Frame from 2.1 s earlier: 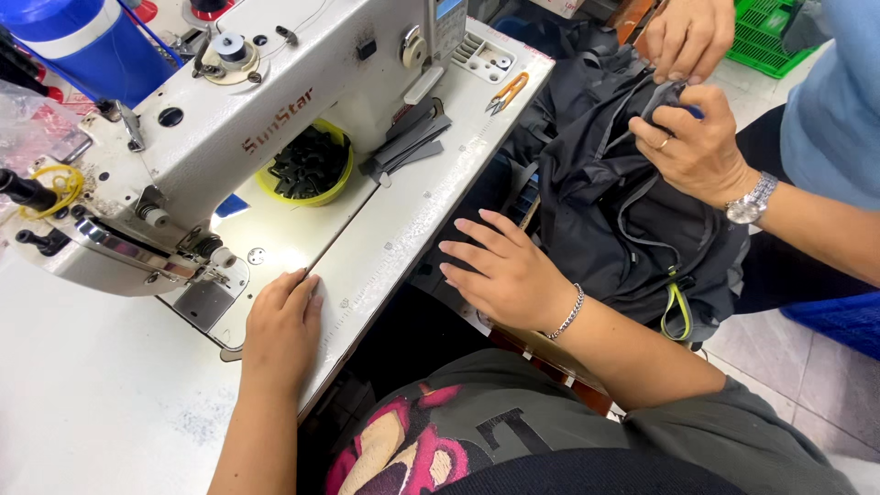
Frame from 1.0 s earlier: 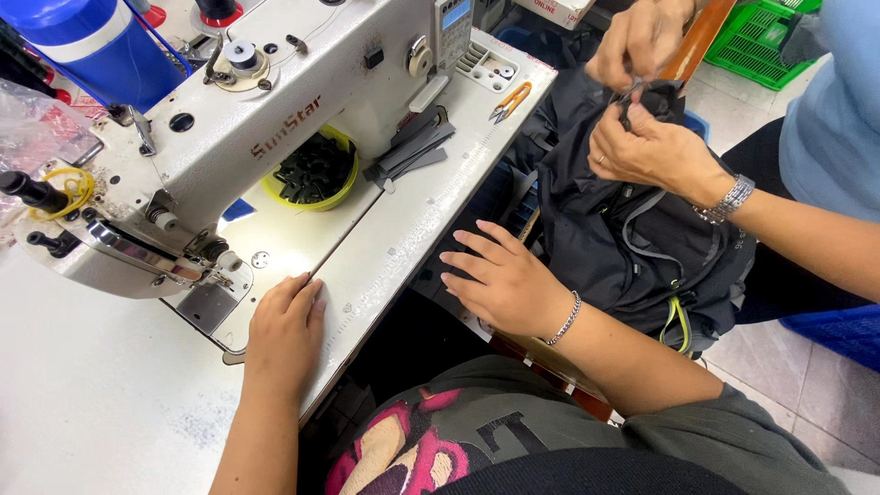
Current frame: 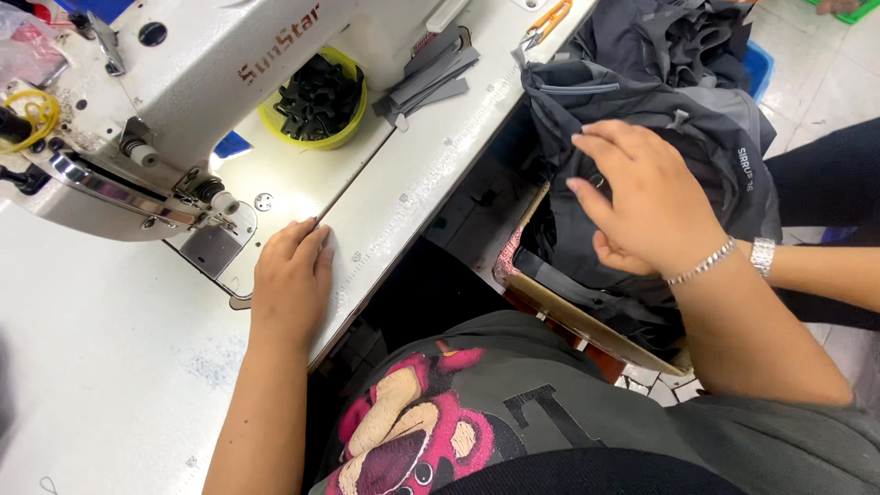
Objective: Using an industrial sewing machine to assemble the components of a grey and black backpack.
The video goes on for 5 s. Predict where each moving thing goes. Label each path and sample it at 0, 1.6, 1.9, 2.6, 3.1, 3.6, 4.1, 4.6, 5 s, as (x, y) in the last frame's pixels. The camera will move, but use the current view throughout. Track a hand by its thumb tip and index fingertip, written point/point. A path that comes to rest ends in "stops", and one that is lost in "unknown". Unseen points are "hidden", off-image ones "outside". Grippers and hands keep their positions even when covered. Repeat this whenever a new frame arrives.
grey and black backpack: (667, 151) hidden outside hidden outside outside outside outside outside
left hand: (326, 250)/(324, 228) (421, 378)/(386, 267) outside/(276, 348) unknown

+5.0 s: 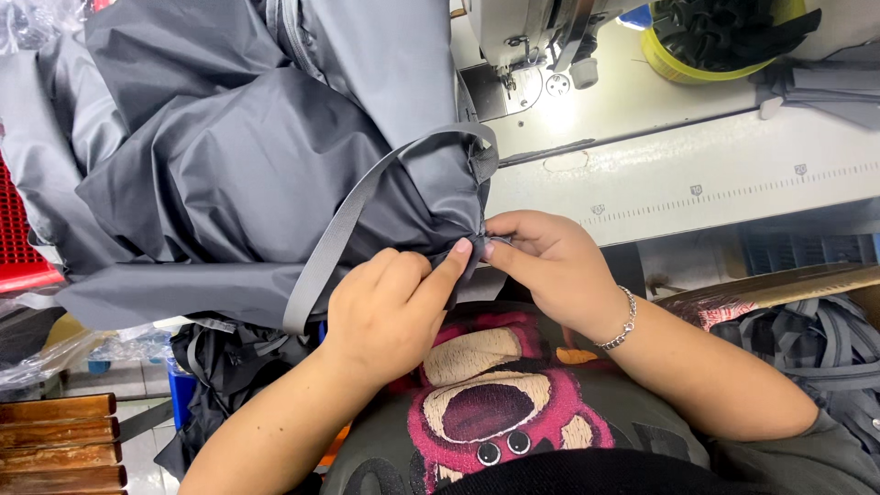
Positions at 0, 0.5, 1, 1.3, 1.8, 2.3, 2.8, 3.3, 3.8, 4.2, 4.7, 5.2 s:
grey and black backpack: (254, 158) (246, 162) (247, 160) (247, 156) (251, 158) (245, 169) (237, 177) (206, 181) (178, 181) (108, 212) outside (46, 242)
left hand: (440, 275)/(460, 252) (422, 244)/(442, 218) (450, 251)/(461, 238) (451, 265)/(465, 252) (453, 257)/(452, 241) (448, 295)/(468, 262) (431, 282)/(451, 262) (379, 222)/(377, 196) (397, 241)/(375, 237) (287, 258)/(291, 248) (70, 324)/(89, 304) (189, 265)/(147, 260)
right hand: (489, 247)/(477, 236) (487, 254)/(472, 242) (482, 254)/(467, 244) (483, 255)/(467, 248) (488, 245)/(471, 246) (489, 222)/(473, 226) (471, 237)/(468, 229) (457, 238)/(465, 239) (432, 207)/(425, 247) (382, 227)/(356, 209) (146, 296)/(148, 301) (274, 211)/(264, 196)

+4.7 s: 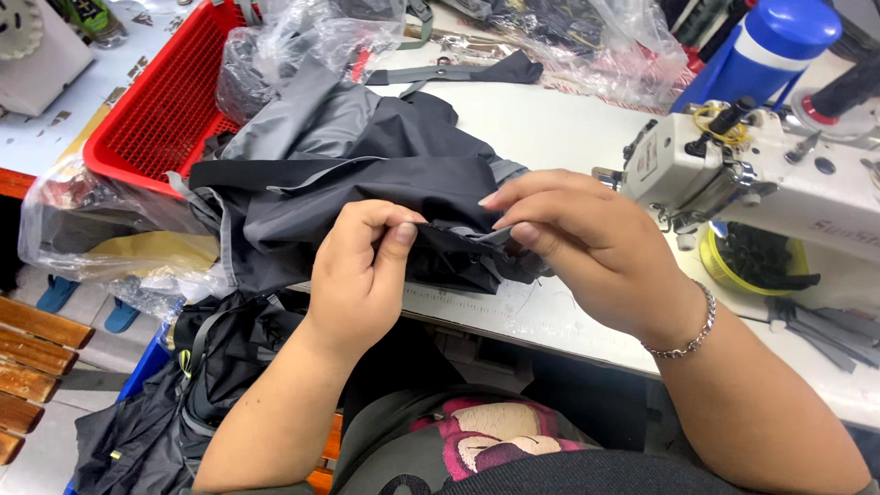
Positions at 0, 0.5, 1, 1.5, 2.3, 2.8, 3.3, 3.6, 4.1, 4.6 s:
grey and black backpack: (351, 186) (376, 179) (418, 190) (414, 131) (501, 169) (527, 177) (512, 193) (499, 198) (478, 207) (473, 219)
left hand: (403, 226)/(410, 221) (388, 238)/(371, 221) (296, 184)/(285, 157) (541, 211)/(575, 216) (510, 354)/(570, 329) (655, 302)/(660, 289) (616, 295)/(600, 300) (590, 311)/(575, 307) (562, 333)/(550, 336) (572, 330)/(558, 332)
right hand: (521, 226)/(500, 231) (569, 222)/(568, 212) (621, 302)/(630, 263) (437, 356)/(418, 330) (582, 296)/(586, 284) (621, 334)/(609, 323) (606, 315)/(614, 303) (607, 307)/(605, 304) (570, 315)/(557, 307) (564, 342)/(551, 338)

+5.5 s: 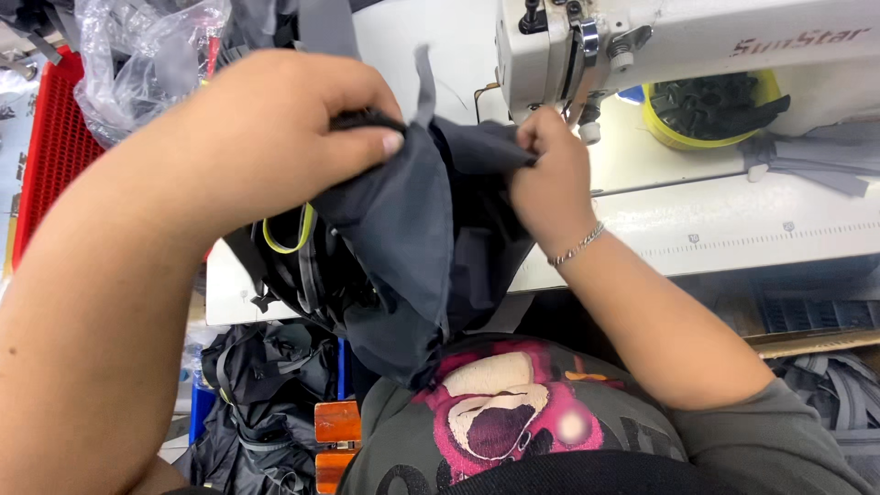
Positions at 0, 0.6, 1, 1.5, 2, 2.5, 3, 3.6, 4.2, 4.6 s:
grey and black backpack: (357, 220) (327, 173) (333, 177) (324, 182) (330, 179) (336, 187) (343, 173) (360, 145) (366, 141) (365, 151)
left hand: (379, 135)/(387, 129) outside/(451, 10) (501, 156)/(506, 152) (492, 162)/(495, 155) (507, 178)/(501, 177) (516, 172)/(507, 170) (516, 190)/(510, 181) (511, 186)/(512, 180) (513, 183)/(514, 173) (511, 182)/(516, 172)
right hand: (511, 172)/(521, 163) (419, 277)/(409, 285) (543, 334)/(546, 345) (527, 225)/(514, 211) (508, 256)/(497, 244) (500, 248)/(492, 236) (543, 187)/(538, 177) (541, 197)/(531, 198) (529, 196)/(525, 195) (531, 191)/(525, 186)

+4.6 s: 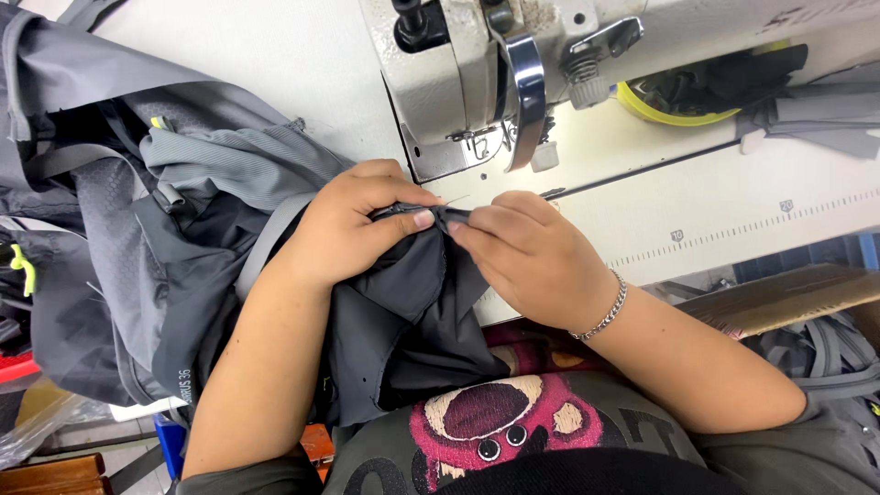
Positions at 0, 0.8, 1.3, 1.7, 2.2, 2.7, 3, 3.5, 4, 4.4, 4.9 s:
grey and black backpack: (206, 234) (200, 260) (196, 264) (194, 266) (193, 260) stops
left hand: (435, 216)/(440, 201) (428, 205)/(432, 206) (413, 191)/(423, 201) (429, 198)/(433, 205) (434, 205)/(442, 209) (441, 210)/(448, 212) (435, 202)/(442, 205) (437, 200)/(446, 202) (438, 207)/(446, 204) (445, 223)/(449, 215) (447, 219)/(451, 209)
right hand: (461, 238)/(453, 228) (448, 230)/(449, 226) (431, 242)/(424, 241) (445, 216)/(438, 212) (457, 208)/(455, 203) (457, 216)/(455, 215) (463, 226)/(463, 210) (449, 222)/(454, 213) (449, 218)/(455, 220) (453, 197)/(452, 199) (461, 222)/(456, 218)

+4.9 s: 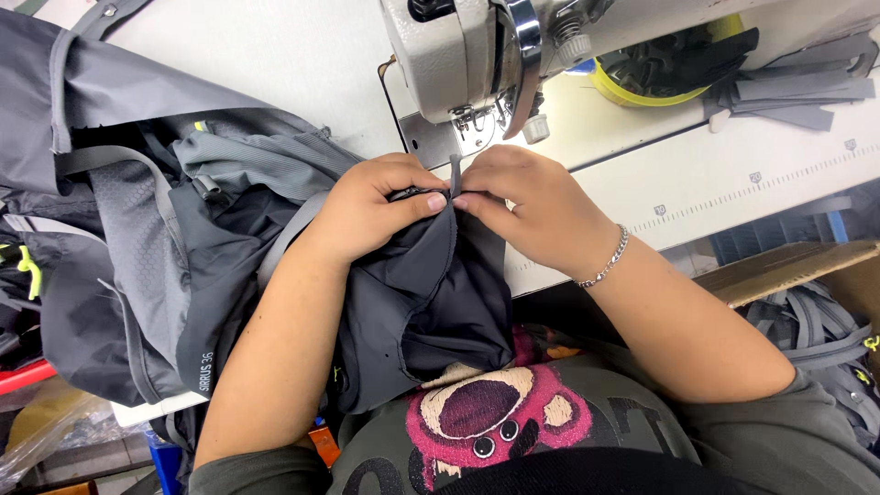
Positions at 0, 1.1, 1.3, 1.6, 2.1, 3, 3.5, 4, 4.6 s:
grey and black backpack: (213, 231) (214, 233) (213, 230) (212, 223) (218, 223) (200, 232) (207, 225) (221, 208) (233, 219)
left hand: (448, 197)/(451, 188) (451, 211)/(446, 199) (451, 203)/(446, 193) (462, 177)/(448, 173) (458, 159)/(436, 164) (451, 180)/(429, 162) (445, 155)/(416, 138) (440, 113)/(421, 123) (399, 146)/(384, 148)
right hand: (462, 195)/(458, 192) (467, 199)/(473, 204) (469, 197)/(476, 214) (487, 229)/(476, 207) (474, 252)/(460, 239) (463, 219)/(455, 201) (463, 219)/(461, 205) (479, 184)/(470, 170) (505, 174)/(491, 175)

